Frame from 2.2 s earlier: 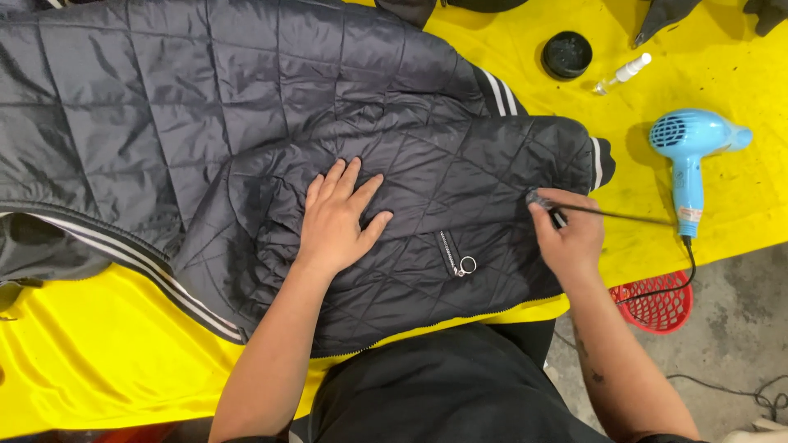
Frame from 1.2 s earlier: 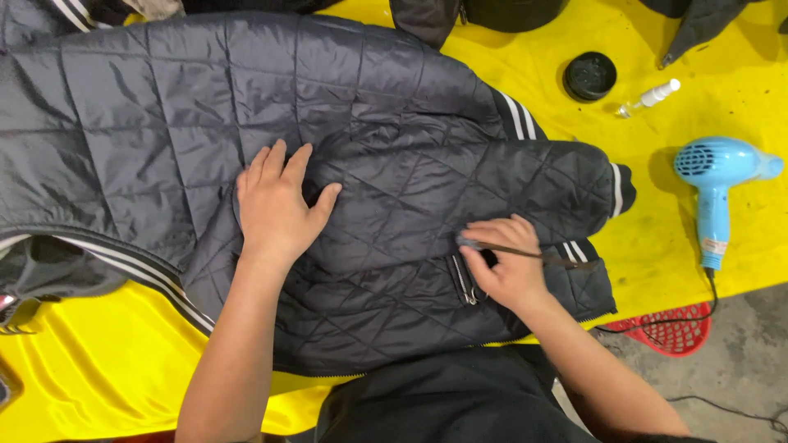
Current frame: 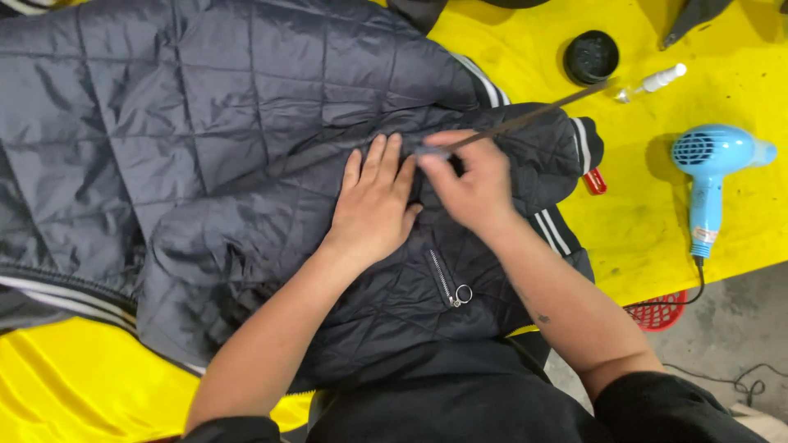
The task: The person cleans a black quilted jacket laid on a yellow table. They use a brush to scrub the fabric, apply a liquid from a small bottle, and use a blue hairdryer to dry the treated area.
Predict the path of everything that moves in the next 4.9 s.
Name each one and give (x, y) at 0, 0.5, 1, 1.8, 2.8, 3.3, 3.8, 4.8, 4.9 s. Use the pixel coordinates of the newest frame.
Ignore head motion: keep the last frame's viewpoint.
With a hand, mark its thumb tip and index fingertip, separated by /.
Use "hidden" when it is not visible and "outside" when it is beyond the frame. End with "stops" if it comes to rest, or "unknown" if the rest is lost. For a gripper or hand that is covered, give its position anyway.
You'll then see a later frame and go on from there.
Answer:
long-handled brush with gray tip: (511, 123) (577, 95) (543, 111) (571, 76) (548, 129) (511, 210) (491, 242) (584, 170) (584, 162)
left hand: (414, 208)/(411, 159) (420, 205)/(410, 160) (422, 205)/(411, 162) (423, 208)/(412, 162) (423, 207)/(412, 163) (423, 207)/(414, 161) (424, 207)/(415, 162) (243, 203)/(194, 165) (276, 217)/(240, 178)
right hand: (424, 156)/(429, 140) (524, 117)/(529, 109) (482, 134)/(491, 126) (506, 115)/(517, 104) (481, 155)/(491, 148) (449, 216)/(454, 208) (431, 247)/(436, 241) (508, 179)/(513, 171) (508, 175)/(518, 170)

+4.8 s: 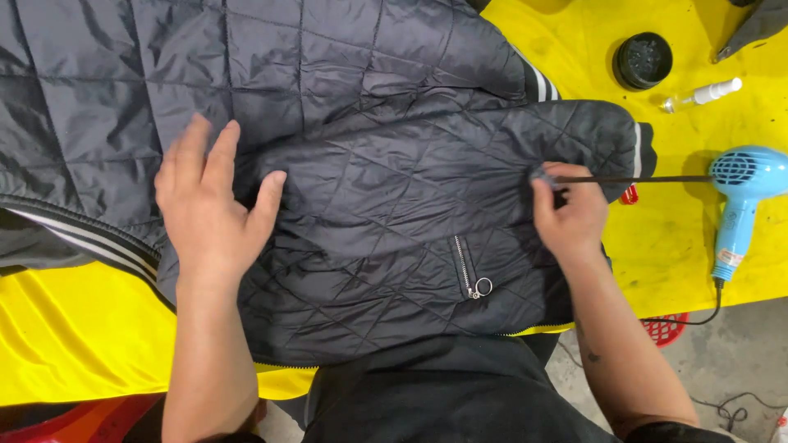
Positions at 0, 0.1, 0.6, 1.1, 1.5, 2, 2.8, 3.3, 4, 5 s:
black quilted jacket: (332, 154) (331, 157) (324, 148) (320, 153) stops
long-handled brush with gray tip: (622, 180) (624, 171) (490, 164) (416, 150) (516, 103) (449, 114) (440, 115) (390, 154) (408, 196) (414, 204)
left hand: (277, 171)/(232, 126) (303, 190)/(273, 146) (307, 196)/(282, 151) (340, 201)/(322, 161) (341, 207)/(321, 159) (341, 210)/(322, 164) (342, 212)/(324, 168) (343, 212)/(325, 169) (344, 214)/(327, 170) (340, 214)/(332, 169)
right hand: (540, 181)/(547, 173) (542, 176)/(553, 172) (428, 176)/(435, 167) (354, 175)/(359, 161) (471, 123)/(478, 115) (392, 143)/(396, 136) (378, 146)/(381, 137) (343, 167)/(344, 158) (356, 192)/(360, 182) (365, 263)/(361, 252)

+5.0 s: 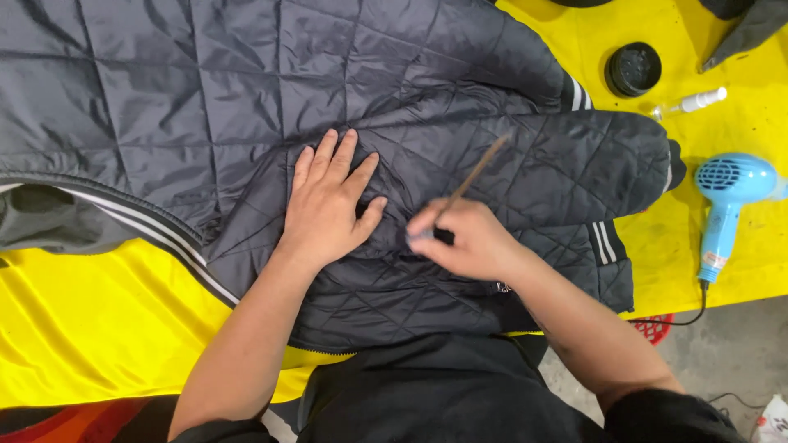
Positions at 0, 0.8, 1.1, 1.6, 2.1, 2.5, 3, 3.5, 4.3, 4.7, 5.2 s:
black quilted jacket: (366, 144) (372, 139) (360, 139) (302, 150) (310, 141) (307, 141) (307, 141) stops
long-handled brush with gray tip: (461, 190) (424, 168) (439, 233) (384, 264) (368, 197) (386, 136) (406, 139) (403, 200) (471, 197) (479, 184) (454, 186)
left hand: (381, 200)/(374, 157) (352, 183)/(357, 148) (300, 166)/(285, 153) (297, 163)/(285, 153) (300, 162)/(290, 156) (299, 162)/(287, 152) (302, 158)/(289, 152) (301, 156)/(291, 152) (291, 154)/(284, 152) (290, 153)/(282, 151) (292, 152)/(288, 155)
right hand: (411, 245)/(408, 235) (370, 202)/(370, 195) (391, 258)/(389, 255) (334, 244)/(330, 243) (311, 203)/(309, 195) (317, 175)/(308, 169) (347, 212)/(341, 208) (364, 259)/(364, 256) (398, 221)/(399, 211) (389, 220)/(389, 206) (361, 238)/(362, 224)

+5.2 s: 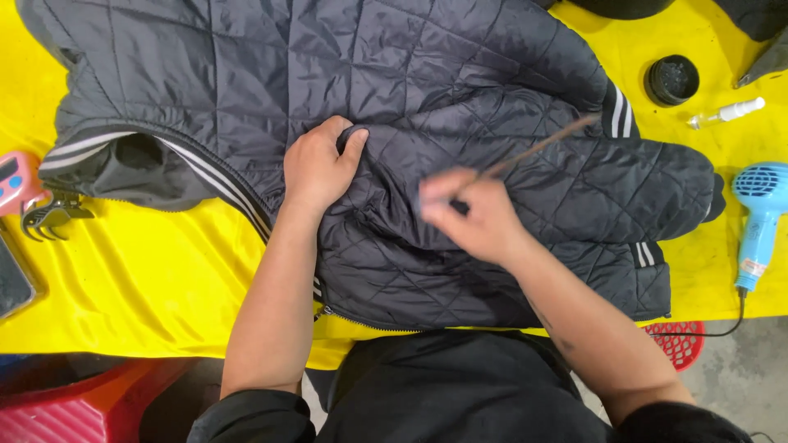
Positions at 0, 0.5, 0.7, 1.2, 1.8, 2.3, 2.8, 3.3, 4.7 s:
black quilted jacket: (378, 123) (377, 122) (375, 123) (377, 123) (379, 124) (382, 123) (383, 128) (383, 131) (407, 132)
long-handled brush with gray tip: (511, 161) (445, 178) (451, 124) (460, 147) (506, 218) (519, 241) (594, 230) (577, 227) (634, 174)
left hand: (359, 130)/(352, 135) (358, 128)/(354, 141) (370, 138)/(358, 139) (363, 132)/(356, 138) (362, 129)/(354, 136) (364, 130)/(356, 136) (367, 131)/(355, 135) (367, 133)/(356, 137) (531, 209)/(528, 166)
right hand: (421, 208)/(421, 195) (402, 240)/(400, 233) (384, 155)/(379, 143) (395, 189)/(393, 178) (440, 222)/(442, 213) (455, 232)/(460, 220) (521, 223)/(526, 220) (497, 230)/(505, 219) (550, 178)/(559, 168)

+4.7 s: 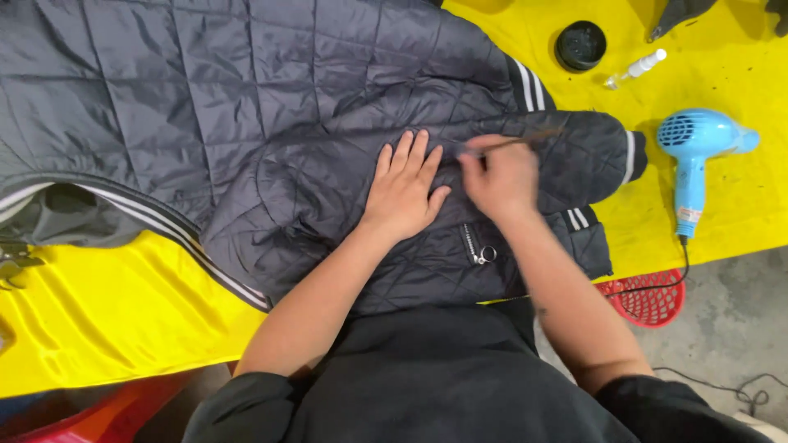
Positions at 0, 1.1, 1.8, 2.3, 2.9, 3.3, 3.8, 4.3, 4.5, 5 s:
black quilted jacket: (314, 135) (309, 135) (308, 135) (327, 144) stops
long-handled brush with gray tip: (511, 143) (531, 148) (553, 52) stops
blue hairdryer: (696, 146) (696, 146) (696, 146) (699, 144) (686, 200) (640, 197) (625, 153) (604, 120) (578, 130) (610, 138)
left hand: (446, 189)/(437, 149) (447, 191)/(439, 150) (447, 191)/(439, 152) (448, 192)/(442, 152) (538, 202)/(542, 154) (531, 206)/(540, 153) (488, 198)/(483, 147) (433, 203)/(420, 154) stops
right hand: (464, 156)/(471, 146) (463, 170)/(469, 155) (562, 76)/(584, 48) (666, 173)/(690, 181) (650, 251)/(648, 243) (614, 254)/(611, 264) (597, 206)/(604, 213) (580, 174)/(599, 171) (552, 185)/(572, 183) (580, 192)/(587, 202)

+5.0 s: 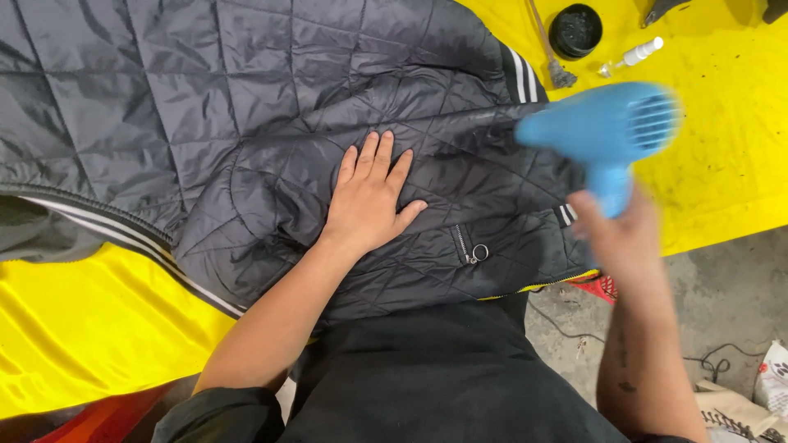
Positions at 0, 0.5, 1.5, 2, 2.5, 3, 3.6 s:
black quilted jacket: (305, 141) (307, 144) (309, 141) (294, 138) (252, 151) (249, 159) (244, 162)
blue hairdryer: (606, 135) (636, 168) (650, 203) (586, 184) (498, 184) (414, 198) (411, 184)
left hand: (425, 203)/(407, 151) (425, 204)/(408, 153) (427, 203)/(409, 151) (325, 203)/(281, 150) (265, 205)/(209, 164) (212, 193)/(223, 174) (198, 197)/(215, 181)
right hand: (577, 194)/(584, 204) (604, 224)/(616, 228) (616, 254)/(627, 259) (568, 242)/(581, 241) (498, 244)/(516, 227) (434, 259)/(450, 247) (433, 243)/(449, 223)

